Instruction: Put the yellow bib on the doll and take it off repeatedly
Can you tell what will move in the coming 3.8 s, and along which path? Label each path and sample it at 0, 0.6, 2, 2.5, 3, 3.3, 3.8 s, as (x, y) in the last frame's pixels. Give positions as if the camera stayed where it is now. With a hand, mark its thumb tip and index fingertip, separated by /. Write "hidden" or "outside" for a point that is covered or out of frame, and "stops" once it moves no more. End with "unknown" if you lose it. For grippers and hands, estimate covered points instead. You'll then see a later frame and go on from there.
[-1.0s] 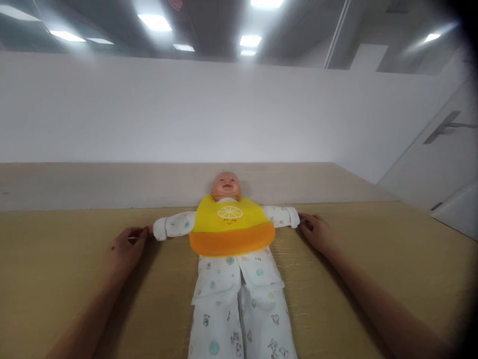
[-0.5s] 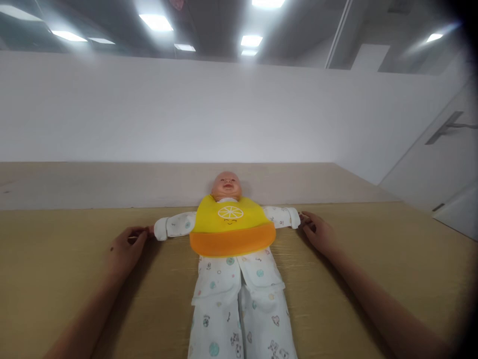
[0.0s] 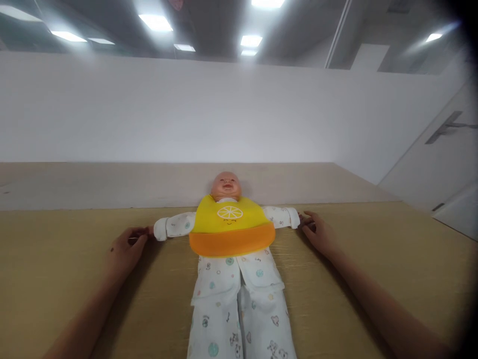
left hand: (146, 233)/(147, 232) (146, 234)/(147, 232) (148, 231)/(146, 233) (149, 232)/(146, 234) (141, 234)/(140, 232) (171, 246)/(169, 249) (189, 279)/(173, 291)
right hand: (304, 225)/(303, 213) (307, 226)/(299, 216) (305, 226)/(302, 222) (305, 225)/(302, 222) (309, 223)/(309, 224) (296, 235)/(300, 241) (286, 276)/(302, 275)

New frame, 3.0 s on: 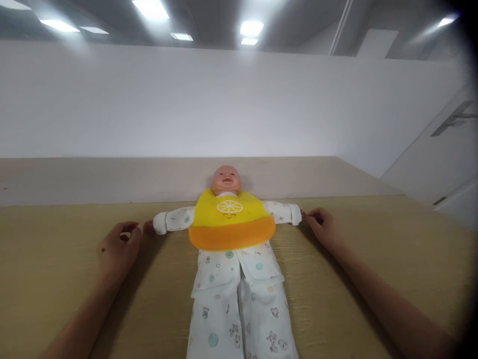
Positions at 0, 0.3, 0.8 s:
left hand: (141, 228)/(139, 227) (170, 241)/(169, 243) (189, 272)/(173, 283)
right hand: (309, 217)/(309, 218) (296, 229)/(300, 234) (285, 269)/(301, 268)

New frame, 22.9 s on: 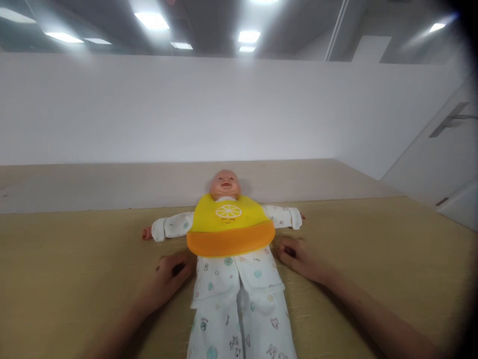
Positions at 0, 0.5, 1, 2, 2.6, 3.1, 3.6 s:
baby doll in white pajamas: (233, 259) (233, 259) (233, 259) (233, 259) (232, 260) (233, 269) (242, 318)
yellow bib with orange pocket: (230, 225) (230, 225) (230, 225) (230, 225) (230, 228) (231, 237) (244, 301)
left hand: (192, 263)/(183, 278) (192, 263)/(181, 277) (192, 263)/(182, 279) (194, 192)/(193, 194) (208, 182)/(215, 189) (209, 182)/(215, 184) (208, 232)/(207, 211)
right hand: (282, 253)/(290, 260) (282, 253)/(291, 260) (281, 253)/(290, 260) (262, 188)/(264, 188) (238, 185)/(236, 188) (242, 181)/(236, 182) (255, 210)/(250, 204)

